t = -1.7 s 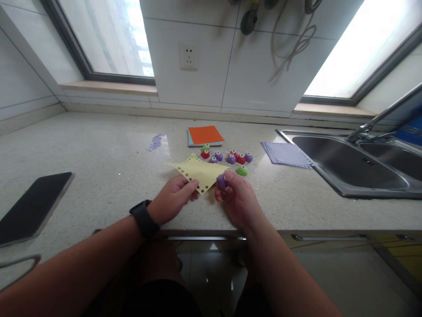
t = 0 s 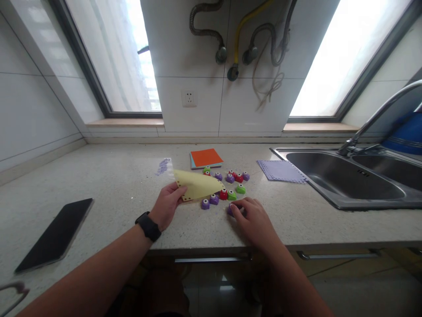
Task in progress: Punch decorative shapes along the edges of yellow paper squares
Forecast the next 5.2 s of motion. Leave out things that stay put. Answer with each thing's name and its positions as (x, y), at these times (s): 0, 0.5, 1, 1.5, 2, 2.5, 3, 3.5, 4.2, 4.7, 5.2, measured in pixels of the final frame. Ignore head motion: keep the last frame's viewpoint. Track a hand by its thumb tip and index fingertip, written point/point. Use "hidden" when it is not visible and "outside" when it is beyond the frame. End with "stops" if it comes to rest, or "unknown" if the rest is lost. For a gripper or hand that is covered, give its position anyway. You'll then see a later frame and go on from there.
yellow paper square with punched edges: (197, 185) (218, 195) (220, 196) (221, 196) (222, 197) (222, 196) (223, 196) (223, 196) (224, 196) (223, 197) (216, 210)
left hand: (190, 187)/(192, 182) (204, 202)/(210, 197) (207, 201)/(212, 203) (205, 201)/(211, 208) (203, 198)/(207, 210) (200, 196)/(210, 206) (199, 195)/(210, 205) (199, 197)/(209, 206) (201, 197)/(210, 208) (202, 198)/(208, 212) (208, 211)/(213, 208)
right hand: (233, 207)/(230, 206) (248, 198)/(237, 203) (240, 202)/(238, 204) (240, 203)/(238, 204) (241, 203)/(239, 205) (243, 202)/(240, 204) (244, 203)/(241, 205) (244, 203)/(241, 205) (246, 203)/(242, 205) (245, 203)/(243, 205) (241, 209)/(238, 212)

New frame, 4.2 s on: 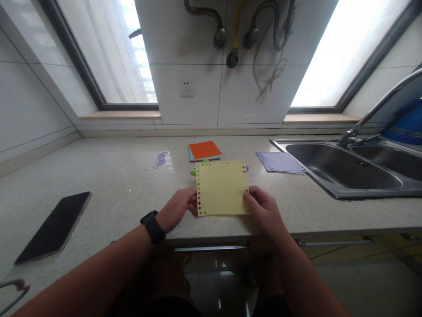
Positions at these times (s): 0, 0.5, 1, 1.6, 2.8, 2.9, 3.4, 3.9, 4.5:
yellow paper square with punched edges: (222, 188) (222, 189) (215, 201) (207, 186) (205, 184) (205, 184) (199, 176) (192, 183) (193, 185)
red craft punch: (240, 170) (240, 170) (240, 170) (240, 170) (254, 158) (259, 161) (243, 192) (234, 204) (232, 205)
left hand: (199, 188)/(208, 200) (201, 189)/(206, 203) (206, 201)/(212, 199) (199, 190)/(202, 192) (203, 193)/(203, 189) (203, 192)/(202, 188) (200, 194)/(198, 183) (199, 195)/(198, 186) (199, 197)/(197, 186)
right hand: (244, 193)/(241, 196) (244, 194)/(241, 196) (239, 199)/(236, 202) (250, 179)/(247, 177) (250, 160)/(251, 158) (260, 161)/(260, 160) (247, 196)/(250, 189) (224, 216)/(236, 200) (222, 217)/(234, 200)

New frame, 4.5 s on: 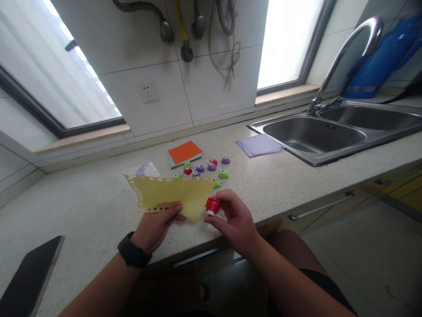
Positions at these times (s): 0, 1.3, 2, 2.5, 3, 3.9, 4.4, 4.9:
yellow paper square with punched edges: (173, 195) hidden (186, 185) (191, 179) (192, 178) (186, 178) stops
red craft punch: (212, 205) (208, 202) (201, 209) (205, 203) (203, 206) (195, 209) stops
right hand: (206, 221)/(213, 200) (204, 208)/(205, 199) (200, 209)/(200, 209) (205, 202)/(203, 203) (204, 205)/(204, 209) (196, 207)/(195, 214) stops

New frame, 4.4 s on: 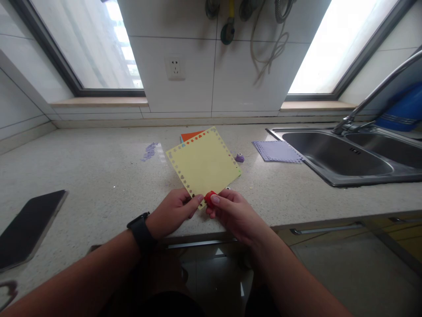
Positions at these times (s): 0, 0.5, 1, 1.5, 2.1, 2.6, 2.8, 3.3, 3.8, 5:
red craft punch: (211, 199) (211, 199) (211, 200) (211, 200) (211, 200) (213, 202) (214, 203) (214, 207) (207, 202) (206, 201)
left hand: (203, 196)/(197, 211) (204, 197)/(197, 213) (204, 197)/(194, 215) (205, 198)/(195, 216) (205, 198)/(195, 218) (206, 201)/(195, 223) (207, 204)/(196, 226) (212, 213)/(212, 211) (220, 216)/(222, 200) (214, 206)/(220, 193)
right hand: (210, 197)/(208, 201) (209, 197)/(207, 202) (209, 197)/(207, 202) (209, 197)/(208, 203) (208, 198)/(208, 204) (208, 201)/(209, 207) (209, 204)/(209, 208) (209, 212)/(211, 212) (204, 205)/(204, 203) (205, 202)/(205, 206)

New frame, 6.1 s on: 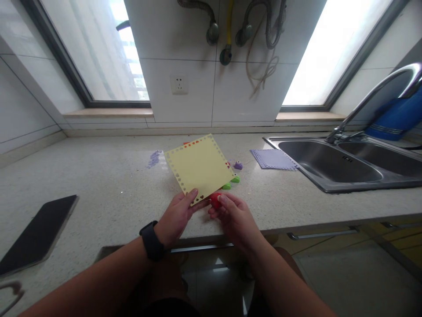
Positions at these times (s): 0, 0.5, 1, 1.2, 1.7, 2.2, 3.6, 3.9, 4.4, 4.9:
yellow paper square with punched edges: (200, 168) (206, 185) (206, 185) (212, 188) (222, 195) (220, 194) (225, 190) (220, 196) (180, 161) (177, 160)
red craft punch: (216, 200) (245, 185) (240, 191) (243, 192) hidden hidden hidden hidden (243, 190) (243, 190)
left hand: (199, 187)/(209, 186) (199, 189)/(208, 187) (195, 190)/(207, 187) (197, 195)/(210, 191) (204, 208)/(213, 215) (203, 198)/(212, 194) (207, 198)/(216, 196) (213, 209)/(219, 205) (179, 177)/(179, 175) (180, 175)/(181, 175)
right hand: (219, 196)/(213, 197) (243, 183)/(241, 183) (239, 185)/(236, 185) (247, 181)/(239, 184) (243, 191)/(240, 194) (240, 192)/(238, 195) (246, 189)/(243, 192) (246, 192)/(241, 196) (250, 174)/(245, 173) (234, 174)/(232, 173)

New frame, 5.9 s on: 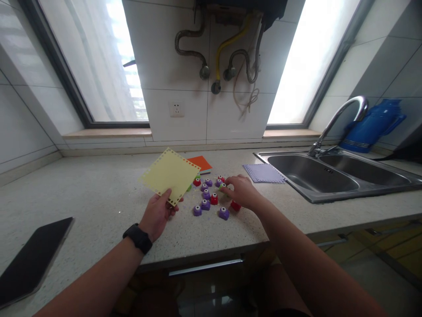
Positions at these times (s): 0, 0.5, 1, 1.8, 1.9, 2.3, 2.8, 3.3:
yellow paper square with punched edges: (171, 174) (164, 173) (166, 175) (184, 182) (185, 181) (179, 193) (176, 197) (177, 199)
green craft punch: (189, 188) (189, 188) (188, 191) (234, 195) (237, 194) (253, 208) (250, 211) (249, 211)
left hand: (173, 190)/(176, 191) (169, 188)/(173, 189) (170, 188)/(174, 188) (187, 198)/(190, 203) (190, 201)/(191, 206) (193, 208)/(192, 209) stops
right hand: (221, 188)/(224, 188) (210, 179)/(207, 179) (192, 192)/(190, 187) (236, 198)/(238, 198) (235, 202)/(239, 198) (226, 219)/(244, 207) (221, 223)/(239, 209) (220, 224)/(238, 210)

